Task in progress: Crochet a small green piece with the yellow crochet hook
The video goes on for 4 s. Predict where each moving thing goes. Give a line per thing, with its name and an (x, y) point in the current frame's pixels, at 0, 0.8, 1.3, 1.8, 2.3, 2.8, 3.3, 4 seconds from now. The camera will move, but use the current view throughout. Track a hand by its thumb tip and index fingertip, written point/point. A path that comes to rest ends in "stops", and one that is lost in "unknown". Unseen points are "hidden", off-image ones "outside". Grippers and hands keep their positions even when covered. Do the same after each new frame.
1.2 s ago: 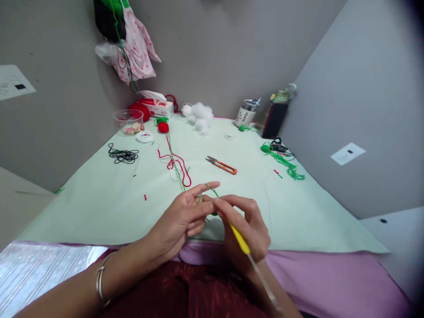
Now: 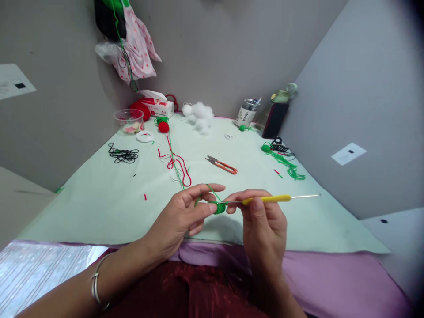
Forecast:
yellow crochet hook: (267, 200) (266, 203) (273, 207) (266, 200) (272, 218) (272, 216) (274, 212) (262, 206)
small green crochet piece: (219, 208) (214, 204) (212, 198) (215, 203) (213, 202) (214, 203) (214, 200) (217, 204)
right hand: (252, 197)/(237, 199) (248, 200)/(233, 199) (247, 202)/(235, 199) (250, 198)/(236, 199) (248, 206)/(235, 202) (244, 207)/(232, 203) (250, 205)/(236, 200) (246, 199)/(233, 198)

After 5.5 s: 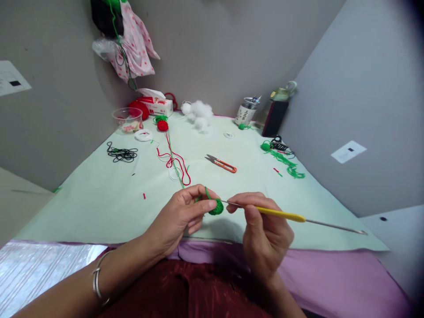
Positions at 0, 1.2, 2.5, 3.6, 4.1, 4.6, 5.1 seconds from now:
yellow crochet hook: (274, 213) (267, 207) (273, 218) (275, 221) (271, 226) (271, 218) (261, 242)
left hand: (226, 200)/(217, 203) (230, 209)/(223, 180) (223, 199)/(219, 189) (224, 201)/(218, 196) (224, 202)/(217, 196) (223, 200)/(214, 201) (219, 198)/(212, 199)
right hand: (247, 204)/(237, 204) (242, 202)/(233, 204) (247, 208)/(236, 204) (251, 209)/(238, 206) (245, 210)/(234, 205) (249, 209)/(237, 205) (233, 218)/(225, 210)

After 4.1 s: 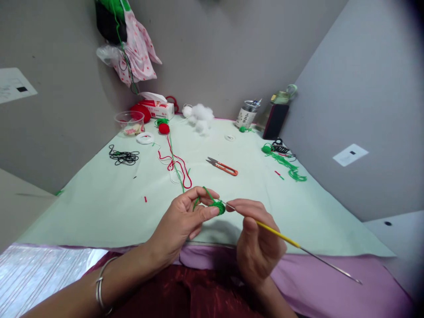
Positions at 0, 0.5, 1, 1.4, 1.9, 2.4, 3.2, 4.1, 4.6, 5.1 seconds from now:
yellow crochet hook: (273, 231) (273, 223) (263, 248) (264, 236) (253, 246) (260, 211) (267, 195) (235, 195) (245, 202) (244, 197)
small green crochet piece: (219, 208) (219, 209) (214, 210) (211, 208) (209, 206) (216, 213) (246, 223) (178, 216) (191, 206) (200, 202)
left hand: (226, 206)/(219, 200) (225, 205)/(216, 205) (220, 202)/(213, 203) (219, 199)/(212, 201) (217, 194)/(212, 198) (226, 203)/(219, 206) (154, 144)/(153, 145) (111, 134)/(177, 134) (192, 200)/(199, 176) (202, 198)/(204, 181)
right hand: (247, 215)/(235, 210) (251, 214)/(239, 210) (234, 223)/(227, 215) (236, 215)/(225, 210) (227, 222)/(222, 214) (243, 206)/(232, 204) (265, 190)/(253, 203) (215, 190)/(199, 198) (223, 195)/(208, 197) (225, 192)/(213, 195)

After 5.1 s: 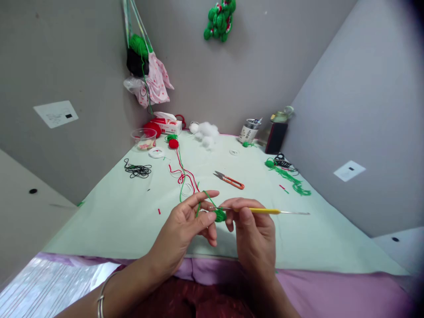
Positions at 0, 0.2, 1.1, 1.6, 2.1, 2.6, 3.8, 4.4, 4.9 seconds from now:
yellow crochet hook: (258, 210) (258, 205) (265, 216) (268, 215) (259, 207) (258, 254) (260, 212) (272, 231) (278, 233)
left hand: (223, 210)/(220, 195) (221, 212)/(220, 197) (221, 209)/(218, 190) (220, 208)/(222, 197) (223, 214)/(224, 200) (226, 220)/(220, 195) (224, 211)/(228, 201) (223, 216)/(224, 201) (226, 217)/(226, 201)
right hand: (241, 206)/(231, 208) (248, 201)/(236, 208) (244, 211)/(231, 211) (242, 212)/(232, 209) (248, 205)/(236, 211) (227, 231)/(219, 221) (241, 207)/(233, 208) (244, 222)/(233, 219) (251, 225)/(240, 224)

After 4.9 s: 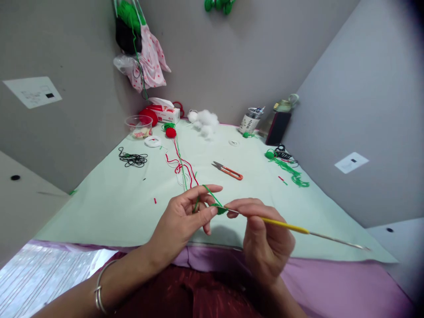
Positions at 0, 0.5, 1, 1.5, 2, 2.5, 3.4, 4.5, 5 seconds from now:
yellow crochet hook: (278, 223) (265, 242) (277, 230) (255, 244) (261, 206) (261, 199) (273, 221) (276, 211) (267, 197)
left hand: (222, 206)/(223, 190) (222, 206)/(220, 187) (221, 204)/(218, 187) (223, 206)/(219, 185) (227, 205)/(225, 186) (230, 212)/(231, 191) (226, 203)/(228, 187) (225, 206)/(225, 188) (224, 202)/(225, 187)
right hand: (249, 215)/(237, 213) (234, 222)/(224, 217) (241, 218)/(231, 214) (228, 216)/(217, 210) (239, 200)/(230, 201) (249, 198)/(240, 201) (243, 207)/(236, 202) (252, 204)/(239, 202) (252, 194)/(241, 198)

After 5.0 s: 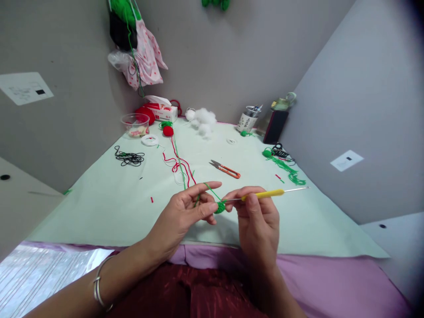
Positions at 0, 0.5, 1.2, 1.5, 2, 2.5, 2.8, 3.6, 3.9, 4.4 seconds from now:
yellow crochet hook: (263, 194) (273, 209) (274, 210) (257, 215) (258, 207) (264, 218) (267, 216) (257, 205) (262, 199) (277, 218)
small green crochet piece: (219, 208) (217, 206) (216, 203) (217, 205) (217, 206) (211, 204) (214, 202) (218, 207) (217, 207) (215, 203)
right hand: (249, 192)/(237, 196) (248, 203)/(236, 203) (247, 204)/(237, 203) (228, 206)/(220, 200) (237, 199)/(229, 198) (235, 209)/(225, 206) (237, 206)/(227, 201) (237, 198)/(227, 198) (247, 198)/(234, 200) (245, 207)/(232, 203)

